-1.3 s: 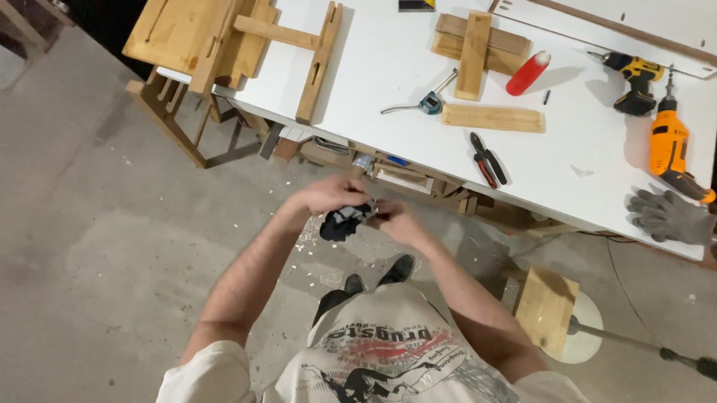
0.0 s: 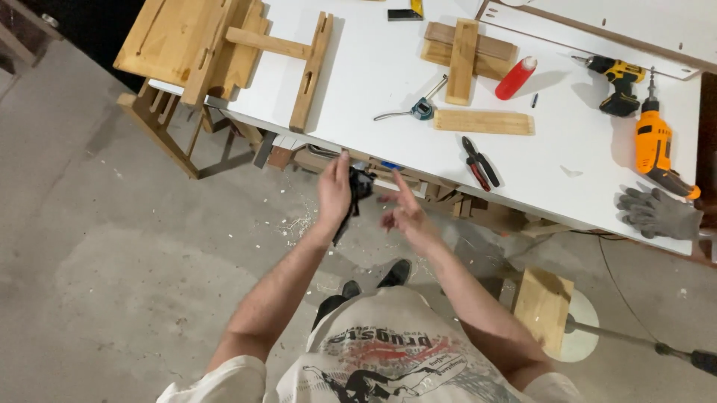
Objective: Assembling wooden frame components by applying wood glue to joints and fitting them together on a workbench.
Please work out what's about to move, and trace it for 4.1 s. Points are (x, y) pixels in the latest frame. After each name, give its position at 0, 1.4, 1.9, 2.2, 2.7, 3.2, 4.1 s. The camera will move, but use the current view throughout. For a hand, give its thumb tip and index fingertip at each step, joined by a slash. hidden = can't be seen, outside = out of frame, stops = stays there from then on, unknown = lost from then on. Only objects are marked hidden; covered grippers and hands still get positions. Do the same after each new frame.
black and grey striped rag: (356, 195) (397, 232) (463, 227) (544, 246) (556, 194) (554, 181) (546, 175)
left hand: (355, 160)/(361, 171) (372, 181)/(395, 216) (452, 168)/(466, 203) (547, 240)/(538, 233) (570, 224)/(547, 209) (520, 233)/(511, 223) (557, 242)/(545, 252)
right hand: (384, 213)/(394, 171) (389, 237)/(387, 224) (453, 257)/(458, 222) (517, 245)/(519, 243) (549, 203)/(548, 187) (549, 195)/(556, 180) (537, 242)/(531, 252)

